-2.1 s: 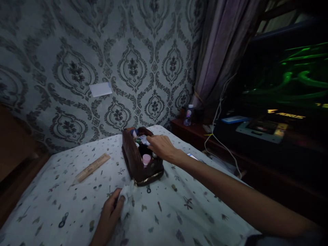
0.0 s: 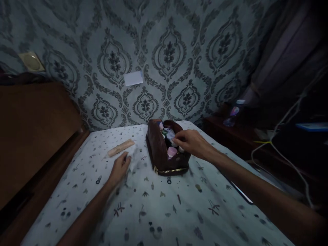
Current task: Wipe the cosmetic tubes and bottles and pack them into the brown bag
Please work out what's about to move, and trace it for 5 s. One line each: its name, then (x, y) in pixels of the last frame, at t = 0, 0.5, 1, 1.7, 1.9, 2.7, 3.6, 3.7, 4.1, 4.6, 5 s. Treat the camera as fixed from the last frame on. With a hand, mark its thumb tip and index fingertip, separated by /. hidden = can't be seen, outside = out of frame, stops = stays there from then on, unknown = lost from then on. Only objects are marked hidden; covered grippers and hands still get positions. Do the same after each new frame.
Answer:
beige cosmetic tube with dark cap: (121, 148) (124, 148) (134, 177) (126, 180) (126, 182) (129, 187) (129, 187) (127, 187) (122, 181) (128, 185) (121, 181)
white wipe: (129, 163) (109, 169) (118, 174) (136, 186) (142, 189) (114, 169) (113, 173) (111, 173) (135, 182) (110, 170) (138, 183)
left hand: (130, 156)/(131, 158) (121, 150)/(117, 153) unknown
right hand: (172, 140)/(175, 146) (146, 191)/(144, 190) (127, 202)/(131, 183) (141, 199)/(138, 178) (141, 198)/(142, 174) (141, 196)/(136, 186) (140, 196)/(138, 184) (140, 196)/(137, 189) (139, 192)/(138, 186) (138, 194)/(137, 182) (138, 189)/(138, 191)

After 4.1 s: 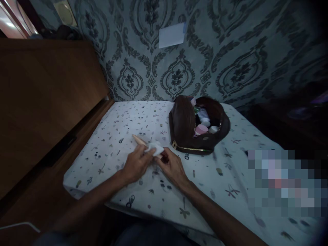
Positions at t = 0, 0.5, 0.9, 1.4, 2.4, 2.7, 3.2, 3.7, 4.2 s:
beige cosmetic tube with dark cap: (143, 144) (148, 149) (143, 144) (151, 150) (151, 149) (149, 148) (152, 151) stops
white wipe: (155, 148) (132, 134) (158, 149) (141, 136) (139, 137) (135, 136) (148, 142) (139, 136) (145, 138)
left hand: (148, 155)/(153, 147) (132, 138)/(135, 132) (149, 155)/(156, 145) (137, 140)/(140, 135) (135, 143)/(138, 136) (131, 141)/(134, 135) (140, 153)/(148, 142) (133, 145)/(138, 135) (137, 145)/(143, 136)
right hand: (157, 157)/(157, 152) (156, 158)/(156, 149) (158, 154)/(156, 156) (160, 151)/(159, 159) (159, 158)/(159, 156) (159, 159)/(158, 150) (158, 158)/(158, 155) (158, 155)/(159, 154) (159, 155)/(156, 150)

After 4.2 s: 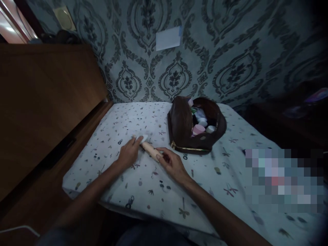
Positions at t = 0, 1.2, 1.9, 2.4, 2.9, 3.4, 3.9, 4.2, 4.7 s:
beige cosmetic tube with dark cap: (152, 152) (153, 149) (150, 148) (154, 149) (153, 137) (163, 147) (168, 152) (167, 149) (168, 184)
white wipe: (144, 139) (141, 139) (134, 141) (141, 137) (142, 141) (142, 147) (145, 147) (155, 156) (169, 151)
left hand: (136, 146)/(142, 137) (136, 147)/(141, 138) (131, 146)/(135, 136) (143, 146)/(146, 135) unknown
right hand: (158, 155)/(155, 150) (158, 158)/(157, 150) (156, 156)/(158, 152) (160, 149)/(162, 156) (153, 159)/(156, 153) (166, 149)/(163, 146) (160, 158)/(159, 145) (162, 155)/(160, 146) (159, 163)/(155, 161)

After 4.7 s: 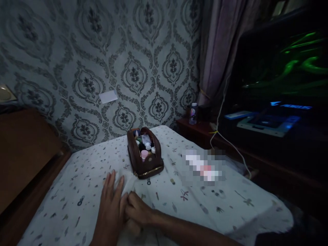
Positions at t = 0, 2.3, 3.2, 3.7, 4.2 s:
beige cosmetic tube with dark cap: (132, 225) (110, 199) (103, 204) (111, 205) (109, 204)
white wipe: (126, 186) (96, 200) (125, 193) (95, 198) (93, 197)
left hand: (122, 193)/(124, 177) (98, 203)/(93, 199) (122, 203)/(125, 192) (96, 202)/(95, 198) (90, 203)/(94, 198)
right hand: (119, 204)/(115, 205) (120, 193)/(122, 179) (124, 203)/(124, 198) (123, 205)/(124, 200) (124, 205)/(119, 198)

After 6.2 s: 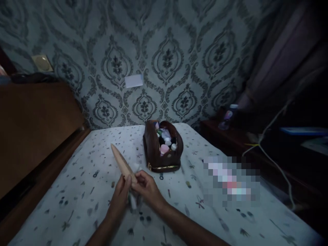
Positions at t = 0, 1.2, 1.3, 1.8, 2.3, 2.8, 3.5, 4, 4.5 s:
beige cosmetic tube with dark cap: (125, 166) (142, 170) (142, 169) (141, 158) (158, 162) (179, 164) (175, 133) (168, 133) (165, 131)
white wipe: (133, 197) (132, 178) (132, 177) (136, 179) (140, 172) (149, 154) (141, 164) stops
left hand: (130, 174)/(133, 174) (139, 180)/(136, 171) (140, 180)/(138, 172) (145, 180)/(143, 181) (149, 176)/(148, 171) (152, 153)/(151, 149) (145, 161)/(143, 165) (145, 161)/(143, 167) (144, 162)/(143, 168)
right hand: (129, 185)/(133, 181) (134, 180)/(137, 172) (135, 179)/(138, 172) (140, 173)/(141, 158) (166, 157)/(170, 140) (193, 172)/(197, 161) (175, 138)/(178, 135) (166, 142)/(165, 136) (169, 139)/(165, 133)

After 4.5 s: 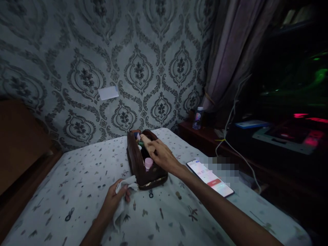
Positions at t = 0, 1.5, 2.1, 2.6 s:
white wipe: (125, 190) (96, 192) stops
left hand: (129, 183)/(129, 190) (98, 177)/(98, 180) (145, 163)/(132, 145) (146, 160)/(134, 145)
right hand: (152, 151)/(147, 145) (163, 134)/(158, 137) (151, 146)/(153, 136) (151, 146)/(152, 136)

